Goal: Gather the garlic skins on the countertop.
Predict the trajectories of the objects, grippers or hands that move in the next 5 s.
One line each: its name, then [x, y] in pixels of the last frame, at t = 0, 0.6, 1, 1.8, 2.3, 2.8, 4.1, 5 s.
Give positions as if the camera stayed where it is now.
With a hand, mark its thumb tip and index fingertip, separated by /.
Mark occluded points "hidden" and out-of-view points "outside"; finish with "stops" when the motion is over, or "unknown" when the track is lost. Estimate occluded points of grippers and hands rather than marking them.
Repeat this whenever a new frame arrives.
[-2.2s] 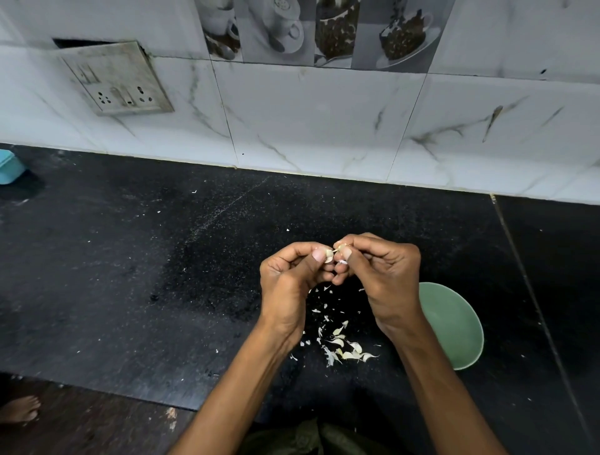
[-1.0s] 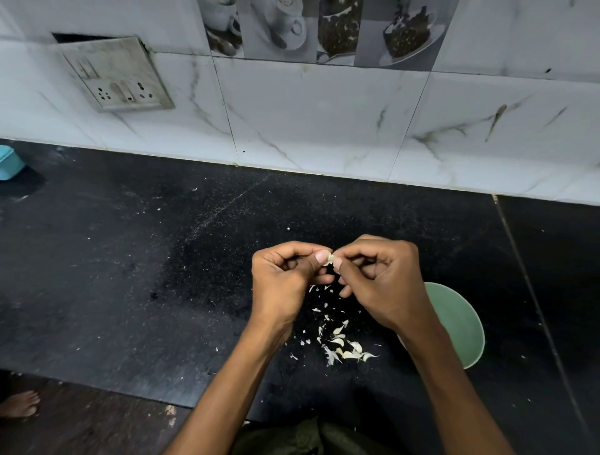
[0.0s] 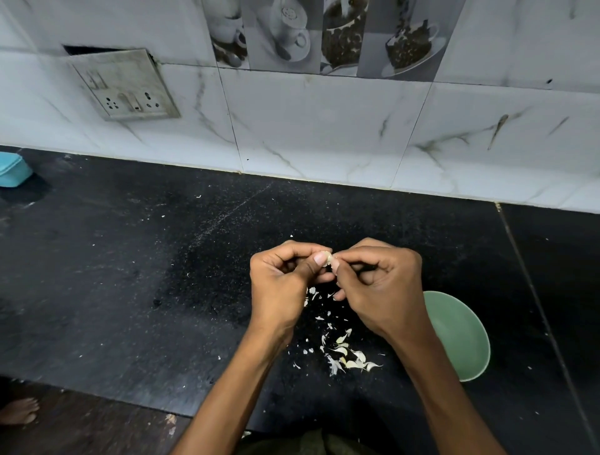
right hand: [335, 259]/[330, 261] [338, 260]/[332, 263] [343, 254]/[340, 261] [350, 250]/[344, 252] [331, 256]/[335, 257] [342, 257]/[341, 270] [327, 253]/[335, 258] [333, 252]/[329, 263]

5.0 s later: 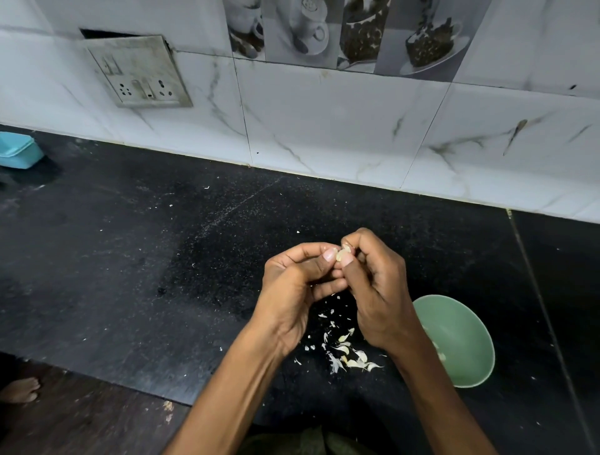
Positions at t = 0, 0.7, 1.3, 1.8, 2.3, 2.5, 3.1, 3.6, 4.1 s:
small garlic clove: [342, 254] [339, 254] [306, 259] [293, 288] [304, 282] [307, 282] [307, 285] [304, 287] [300, 288]
left hand: [337, 256]/[343, 253] [339, 262]/[346, 251] [309, 266]/[312, 252] [280, 297]/[286, 285] [293, 290]/[298, 277] [297, 286]/[299, 274] [287, 295]/[299, 279] [290, 295]/[302, 278] [303, 288]/[295, 260]
right hand: [343, 250]/[339, 261] [340, 247]/[339, 262] [332, 261]/[327, 252] [296, 286]/[309, 288] [307, 287]/[310, 289] [307, 285]/[318, 290] [314, 286]/[313, 286] [315, 271]/[332, 293] [319, 268]/[306, 277]

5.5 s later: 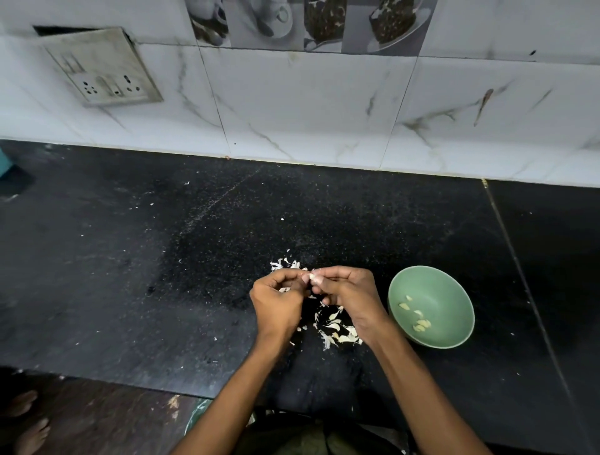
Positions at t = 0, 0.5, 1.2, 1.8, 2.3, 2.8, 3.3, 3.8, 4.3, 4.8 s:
small garlic clove: [312, 277] [307, 277] [309, 275] [306, 264] [313, 259] [311, 257] [312, 257] [312, 253] [317, 249] [386, 281]
left hand: [304, 275]/[308, 274] [296, 278]/[305, 279] [309, 273]/[306, 272] [305, 260]/[316, 265] [307, 259]/[309, 262] [305, 253]/[308, 256] [302, 256]/[308, 257] [302, 255]/[308, 254] [299, 254]/[308, 252] [324, 282]/[330, 279]
right hand: [315, 278]/[312, 278] [305, 282]/[310, 277] [309, 278]/[310, 273] [306, 268]/[303, 255] [309, 265]/[313, 254] [313, 259]/[311, 251] [312, 257]/[311, 251] [312, 253]/[312, 246] [320, 252]/[321, 247] [386, 287]/[391, 281]

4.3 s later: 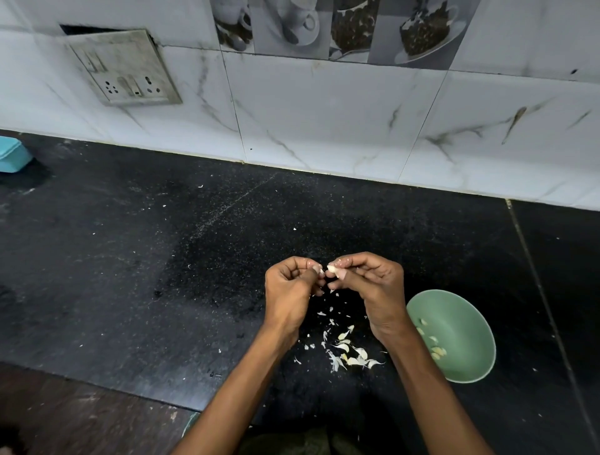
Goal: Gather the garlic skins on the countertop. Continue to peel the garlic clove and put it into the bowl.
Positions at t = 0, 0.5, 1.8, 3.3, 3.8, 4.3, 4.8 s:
small garlic clove: [332, 268] [403, 305] hidden hidden hidden hidden hidden
left hand: [312, 272]/[322, 270] [337, 302]/[344, 300] [304, 297]/[318, 287] [324, 358]/[329, 324] [324, 330]/[316, 292] [331, 351]/[335, 316] [305, 328]/[316, 308]
right hand: [335, 272]/[336, 267] [402, 312]/[409, 307] [316, 281]/[310, 262] [365, 342]/[347, 336] [366, 341]/[354, 330] [360, 353]/[351, 342] [369, 338]/[358, 330]

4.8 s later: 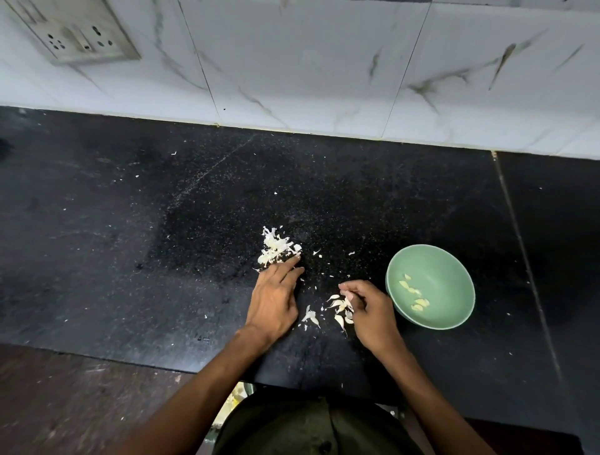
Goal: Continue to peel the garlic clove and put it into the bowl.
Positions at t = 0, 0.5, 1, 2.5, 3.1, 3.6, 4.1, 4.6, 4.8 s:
pale garlic clove: hidden hidden hidden [319, 268] [318, 267] [320, 253] [326, 244] [328, 239] [321, 233]
left hand: [289, 290]/[300, 270] [313, 309]/[312, 308] [292, 306]/[305, 296] [319, 269]/[314, 261] [322, 258]/[325, 258] [319, 266]/[323, 251] [328, 248]/[327, 238] [328, 246]/[338, 234] [323, 241]/[331, 225]
right hand: [352, 296]/[341, 289] [339, 323]/[337, 313] [320, 331]/[313, 321] [320, 271]/[323, 262] [317, 268]/[326, 253] [323, 256]/[326, 250] [342, 247]/[338, 242] [346, 237]/[344, 235] [341, 241]/[340, 240]

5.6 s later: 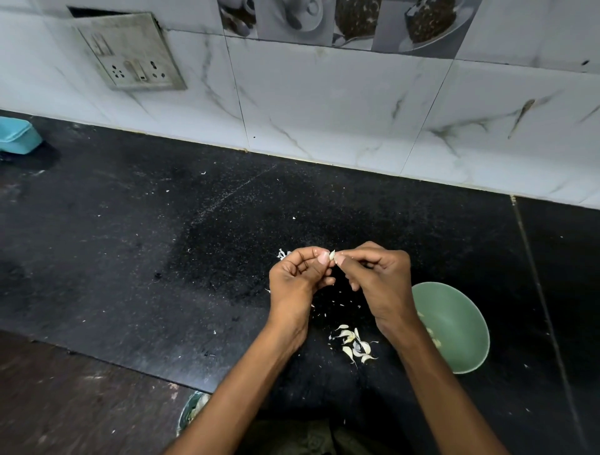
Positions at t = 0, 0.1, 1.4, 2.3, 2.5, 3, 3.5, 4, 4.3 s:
pale garlic clove: [332, 255] [332, 255] [333, 255] [333, 246] [329, 244] [329, 241] [334, 249] [337, 249] [341, 245]
left hand: [327, 258]/[330, 254] [326, 256]/[330, 254] [327, 258]/[340, 257] [339, 260]/[348, 248] [335, 253]/[344, 246] [331, 247]/[334, 241] [328, 252]/[335, 247] [329, 253]/[341, 252] [337, 250]/[343, 248]
right hand: [336, 257]/[334, 255] [336, 257]/[335, 254] [329, 256]/[343, 255] [331, 250]/[336, 251] [332, 256]/[338, 255] [342, 246]/[350, 237] [338, 248]/[336, 248] [340, 249]/[340, 250] [340, 244]/[346, 247]

